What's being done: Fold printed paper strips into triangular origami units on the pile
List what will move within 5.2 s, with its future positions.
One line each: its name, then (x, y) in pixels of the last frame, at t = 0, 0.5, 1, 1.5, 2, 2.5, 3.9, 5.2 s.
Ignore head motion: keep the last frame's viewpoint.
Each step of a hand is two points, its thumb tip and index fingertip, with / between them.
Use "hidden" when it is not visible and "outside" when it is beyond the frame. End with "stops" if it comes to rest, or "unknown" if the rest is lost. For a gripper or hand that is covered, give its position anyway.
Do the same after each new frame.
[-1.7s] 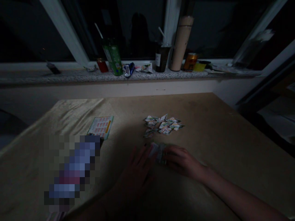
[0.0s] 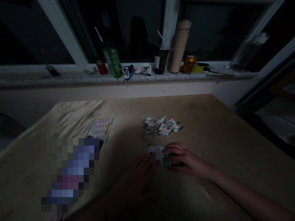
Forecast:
left hand: (156, 195)/(161, 163) (157, 196)/(161, 162) (159, 198)/(161, 162) (158, 195)/(161, 163) (158, 195)/(160, 159) (158, 193)/(161, 162) (161, 199)/(161, 162) (162, 202)/(162, 163)
right hand: (171, 171)/(164, 162) (164, 160)/(163, 157) (159, 151)/(163, 152) (159, 150)/(163, 151) (159, 150)/(163, 150) (159, 149)/(162, 150) (168, 178)/(159, 160) (172, 167)/(166, 156)

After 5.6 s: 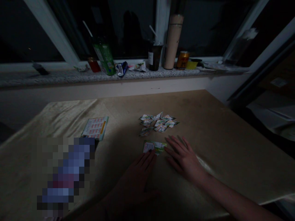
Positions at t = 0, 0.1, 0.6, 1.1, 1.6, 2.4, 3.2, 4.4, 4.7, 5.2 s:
printed paper slip: (154, 148) (154, 148) (154, 148) (152, 149) (155, 152) (159, 162) (160, 163) (157, 162) (157, 162) (155, 151)
right hand: (169, 158)/(164, 150) (168, 158)/(164, 150) (168, 157)/(163, 151) (162, 155)/(158, 154) (159, 150)/(157, 137) (157, 156)/(159, 159) (157, 149)/(160, 154) (162, 175)/(156, 159) (161, 176)/(157, 160) (157, 163)/(157, 160)

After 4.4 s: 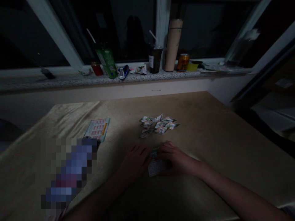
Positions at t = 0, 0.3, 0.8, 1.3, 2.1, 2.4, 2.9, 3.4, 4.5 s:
printed paper slip: (157, 164) (156, 164) (154, 152) (153, 154) (152, 153) (152, 153) (151, 152) (151, 153) (154, 151)
left hand: (150, 159)/(152, 155) (158, 180)/(158, 162) (151, 159)/(153, 149) (143, 147)/(148, 142) (162, 195)/(159, 165) (162, 195)/(158, 164) (161, 195)/(159, 164) (163, 194)/(159, 163) (162, 191)/(158, 160)
right hand: (161, 177)/(156, 161) (160, 178)/(156, 162) (156, 165)/(157, 162) (153, 155)/(155, 155) (153, 152)/(151, 149) (152, 152)/(151, 149) (152, 152)/(150, 149) (153, 152)/(152, 149) (164, 171)/(158, 159)

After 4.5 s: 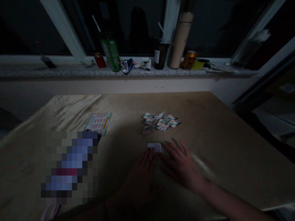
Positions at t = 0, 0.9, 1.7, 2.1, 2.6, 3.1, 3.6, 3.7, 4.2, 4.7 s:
left hand: (161, 187)/(158, 157) (157, 188)/(157, 156) (158, 182)/(153, 157) (156, 179)/(151, 157) (156, 179)/(152, 157) (156, 179)/(151, 156) (154, 177)/(154, 154) (154, 176)/(154, 154) (153, 176)/(159, 159) (155, 181)/(164, 163)
right hand: (165, 167)/(159, 155) (165, 164)/(158, 157) (159, 169)/(154, 156) (159, 170)/(153, 156) (161, 167)/(155, 156) (169, 163)/(163, 156) (164, 157)/(159, 153) (163, 153)/(156, 146) (160, 155)/(153, 151) (167, 162)/(157, 157)

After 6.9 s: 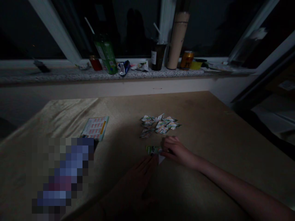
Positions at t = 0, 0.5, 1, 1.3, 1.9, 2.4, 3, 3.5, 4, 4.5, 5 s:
left hand: (157, 201)/(160, 161) (158, 202)/(161, 164) (158, 200)/(161, 163) (158, 199)/(162, 163) (158, 197)/(162, 163) (159, 197)/(163, 164) (160, 203)/(163, 163) (157, 201)/(161, 167) (158, 200)/(162, 166) stops
right hand: (161, 154)/(166, 154) (160, 152)/(164, 153) (161, 151)/(163, 152) (161, 151)/(163, 152) (161, 151)/(162, 151) (160, 151)/(161, 151) (165, 163)/(159, 156) (168, 172)/(161, 161) (168, 171)/(161, 159) (169, 176)/(161, 163) (170, 171)/(164, 159)

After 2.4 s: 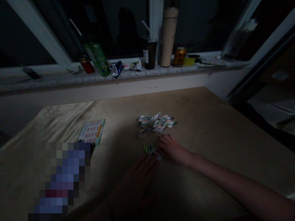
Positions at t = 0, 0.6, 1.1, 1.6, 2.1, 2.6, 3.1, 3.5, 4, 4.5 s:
left hand: (158, 197)/(161, 163) (160, 202)/(160, 163) (156, 201)/(159, 167) (157, 200)/(160, 166) (158, 203)/(160, 165) (159, 203)/(161, 165) unknown
right hand: (158, 150)/(159, 150) (162, 162)/(156, 156) (166, 171)/(158, 160) (166, 170)/(158, 159) (167, 175)/(159, 162) (168, 169)/(161, 158) (170, 164)/(164, 154) (170, 163)/(164, 153) (171, 161)/(165, 153) (166, 152)/(159, 140)

